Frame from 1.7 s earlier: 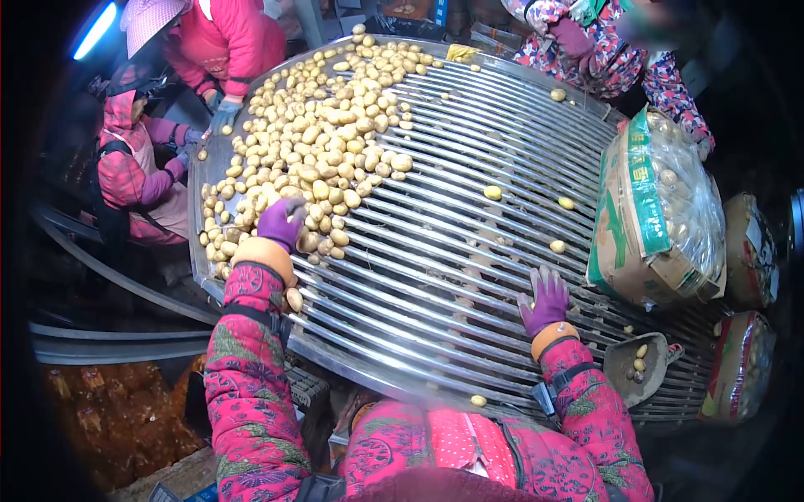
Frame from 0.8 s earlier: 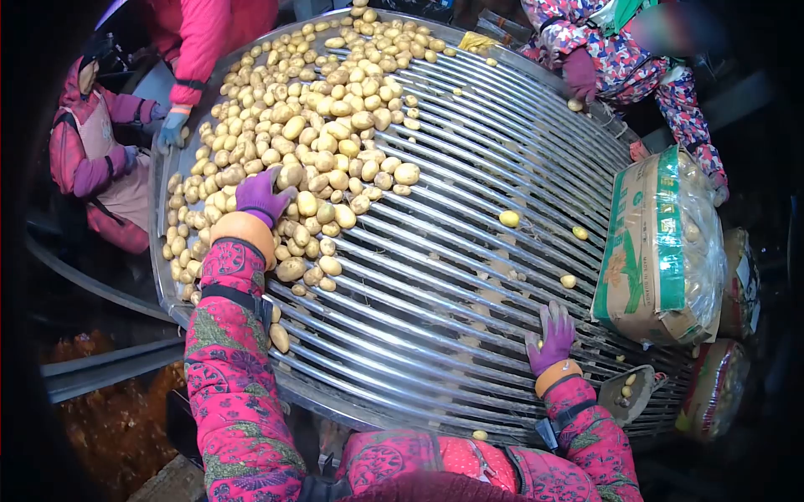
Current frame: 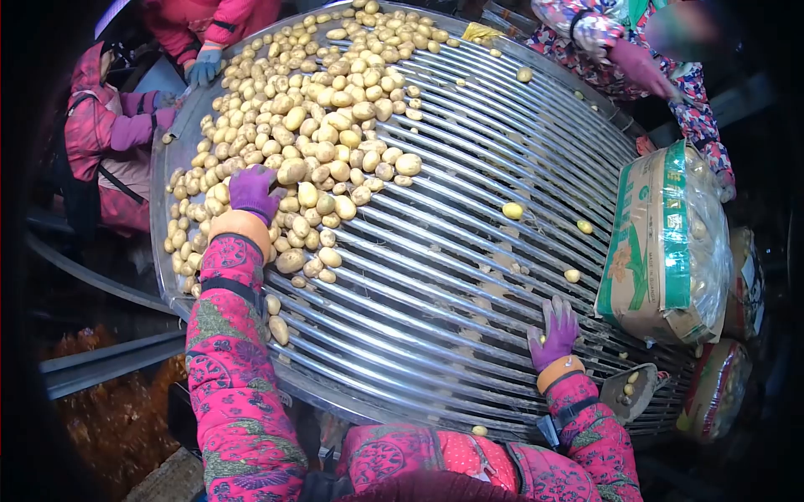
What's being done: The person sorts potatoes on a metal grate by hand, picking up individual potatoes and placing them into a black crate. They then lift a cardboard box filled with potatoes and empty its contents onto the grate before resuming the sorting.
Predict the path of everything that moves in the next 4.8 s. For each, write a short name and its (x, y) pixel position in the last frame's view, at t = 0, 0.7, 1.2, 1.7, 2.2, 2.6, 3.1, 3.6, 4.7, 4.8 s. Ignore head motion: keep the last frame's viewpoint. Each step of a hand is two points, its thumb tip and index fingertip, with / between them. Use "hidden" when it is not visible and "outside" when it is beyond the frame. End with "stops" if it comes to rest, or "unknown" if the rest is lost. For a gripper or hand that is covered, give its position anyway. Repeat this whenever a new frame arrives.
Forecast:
handful of potatoes: hidden hidden hidden hidden hidden (321, 218) (342, 212) (282, 404) hidden hidden
left hand: (281, 191)/(272, 177) (290, 192)/(283, 176) (271, 197)/(268, 184) (317, 246)/(316, 245) (314, 250)/(322, 233) (334, 227)/(326, 205) (350, 216)/(344, 202) (244, 400)/(266, 382) (405, 408)/(404, 386) (511, 412)/(532, 392)

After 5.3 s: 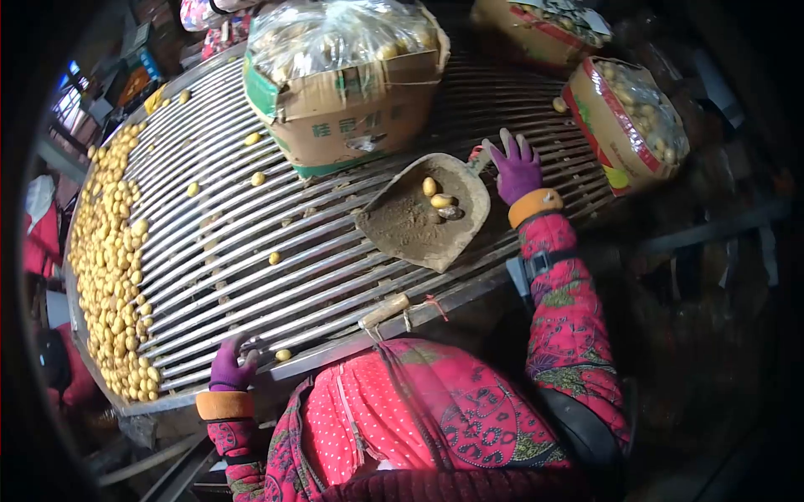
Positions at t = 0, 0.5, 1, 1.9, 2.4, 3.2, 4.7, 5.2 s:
gray scoop: (425, 211) (475, 181) (524, 170) stops
handful of potatoes: hidden hidden hidden hidden hidden hidden (90, 316) (100, 295)
small yellow potato: (284, 355) (284, 355) hidden hidden (207, 329) hidden hidden hidden
small round potato: (274, 257) (274, 257) (274, 257) (236, 292) (213, 315) hidden hidden hidden
left hand: (254, 354)/(243, 334) (256, 363)/(246, 349) (294, 361)/(279, 353) (272, 356)/(270, 343) (179, 330)/(204, 309) (120, 319)/(116, 315) (82, 316)/(85, 309) (103, 282)/(94, 278)
right hand: (500, 173)/(485, 142) (532, 192)/(529, 175) (561, 221)/(569, 185) (266, 267)/(267, 254) (206, 319)/(190, 303) (225, 264)/(211, 243) stops

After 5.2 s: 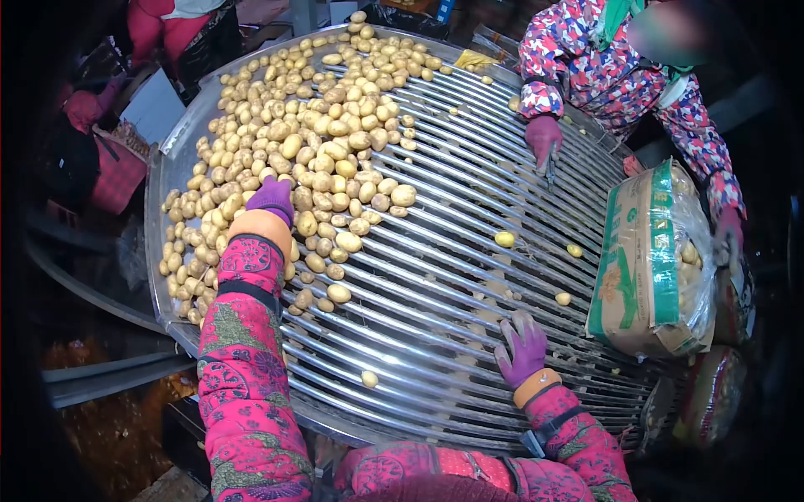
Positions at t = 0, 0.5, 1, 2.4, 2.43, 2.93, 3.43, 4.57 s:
handful of potatoes: (273, 206) (315, 201) (386, 198) (395, 215) (399, 219) (409, 249) (419, 279) hidden
left hand: (306, 208)/(289, 184) (319, 212)/(317, 184) (388, 218)/(392, 193) (395, 229)/(397, 204) (396, 231)/(398, 205) (403, 253)/(405, 226) (410, 293)/(412, 265) (342, 495)/(327, 484)
right hand: (500, 349)/(505, 323) (499, 350)/(505, 324) (500, 350)/(507, 324) (499, 349)/(506, 325) (499, 350)/(505, 325) (499, 349)/(505, 325) (498, 350)/(505, 325) (489, 371)/(499, 339)

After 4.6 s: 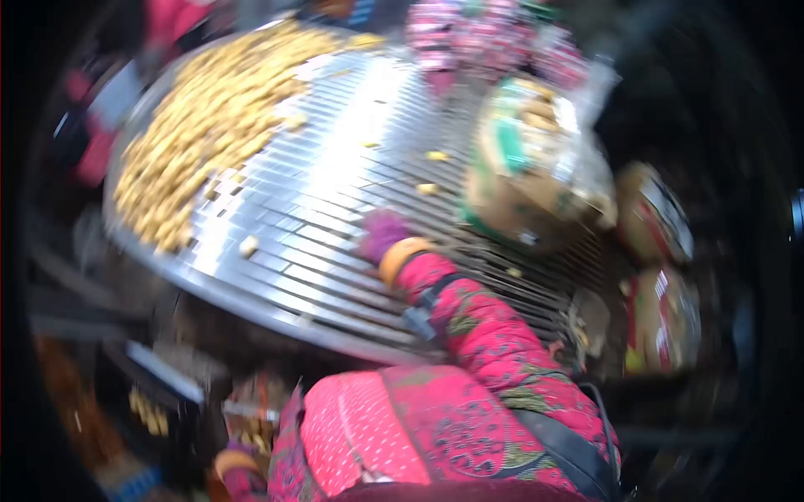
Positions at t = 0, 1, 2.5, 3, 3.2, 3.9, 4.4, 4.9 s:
green-striped cardboard box: (538, 167) (538, 167) (538, 167) (538, 167) (538, 167) (549, 173) (564, 177) (587, 176)
clear plastic box liner: (572, 125) (572, 125) (572, 125) (572, 125) (575, 145) (612, 208) (597, 222) (613, 215)
wooden-handled knife: hidden (460, 355) (481, 345) (490, 356) stops
left hand: (254, 441)/(239, 428) (384, 312)/(395, 286) (551, 157)/(546, 151) (549, 160)/(548, 147) (554, 164)/(550, 146) (546, 195)/(550, 188) (536, 205)/(547, 195) (536, 167)/(551, 149)
right hand: (357, 247)/(365, 219) (468, 359)/(466, 346) (498, 358)/(490, 342) (565, 292)/(564, 273) (593, 183)/(599, 154) (601, 229)/(611, 219) (582, 235)/(597, 231) (640, 200)/(652, 192)

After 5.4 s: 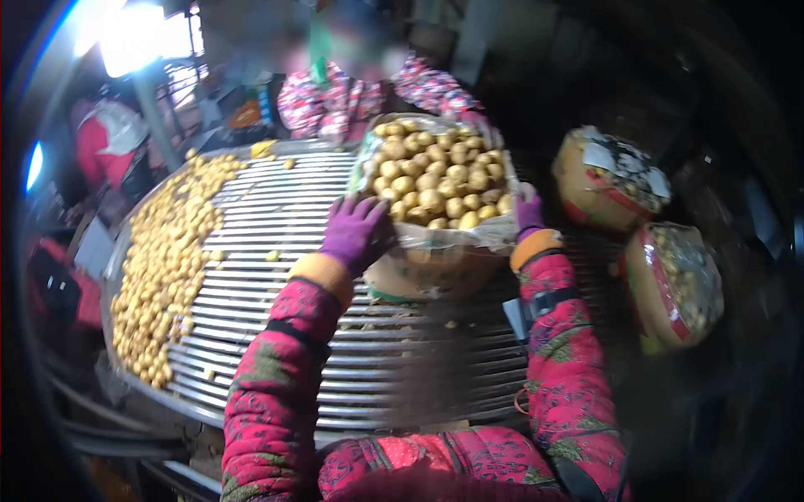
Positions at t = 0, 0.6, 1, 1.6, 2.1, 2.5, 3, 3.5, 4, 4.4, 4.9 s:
green-striped cardboard box: (435, 210) (437, 198) (435, 201) (391, 192) (301, 207) (303, 192) (343, 192) (299, 234) (297, 225) (426, 190) (426, 190)
clear plastic box liner: (484, 233) (483, 236) (478, 241) (413, 223) (315, 164) (279, 169) (334, 191) (259, 307) (151, 246) (298, 219) (298, 219)
left hand: (392, 241)/(386, 201) (369, 255)/(375, 215) (379, 238)/(370, 222) (335, 248)/(323, 231) (234, 246)/(228, 237) (267, 208)/(244, 191) (259, 223)/(252, 219) (252, 326)/(255, 320) (226, 306)/(226, 291) (254, 290)/(274, 273) (215, 387)/(209, 376)
right hand: (510, 192)/(517, 180) (528, 202)/(530, 194) (532, 205)/(534, 197) (473, 164)/(480, 150) (247, 196)/(252, 175) (257, 207)/(246, 189) (450, 255)/(447, 250) (391, 289)/(398, 275) (388, 263)/(408, 234) (468, 275)/(508, 257) (423, 343)/(433, 321)

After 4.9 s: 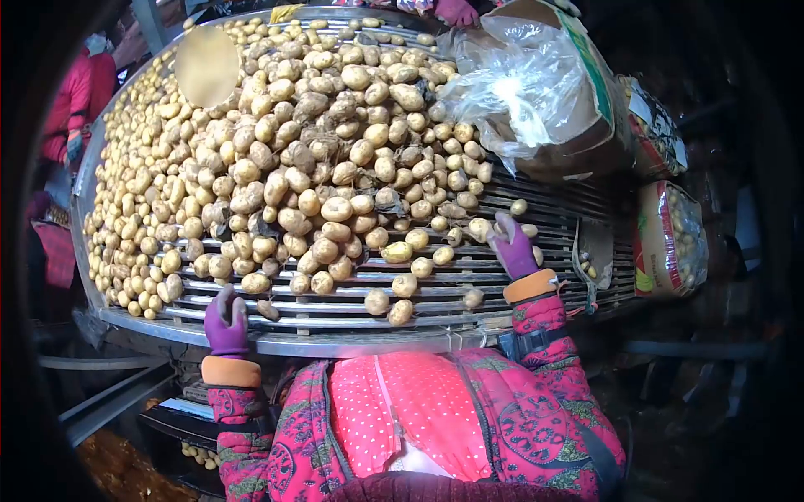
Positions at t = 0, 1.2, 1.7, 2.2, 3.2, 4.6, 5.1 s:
left hand: (237, 301)/(228, 287) (260, 308)/(245, 291) (260, 306)/(245, 289) (260, 307)/(244, 290) (259, 307)/(242, 291) (271, 277)/(255, 271) (276, 332)/(261, 303)
right hand: (488, 234)/(496, 214) (441, 261)/(445, 228) (440, 259)/(447, 231) (392, 327)/(374, 303) (404, 164)/(407, 144) (358, 235)/(344, 199) (359, 236)/(342, 197)

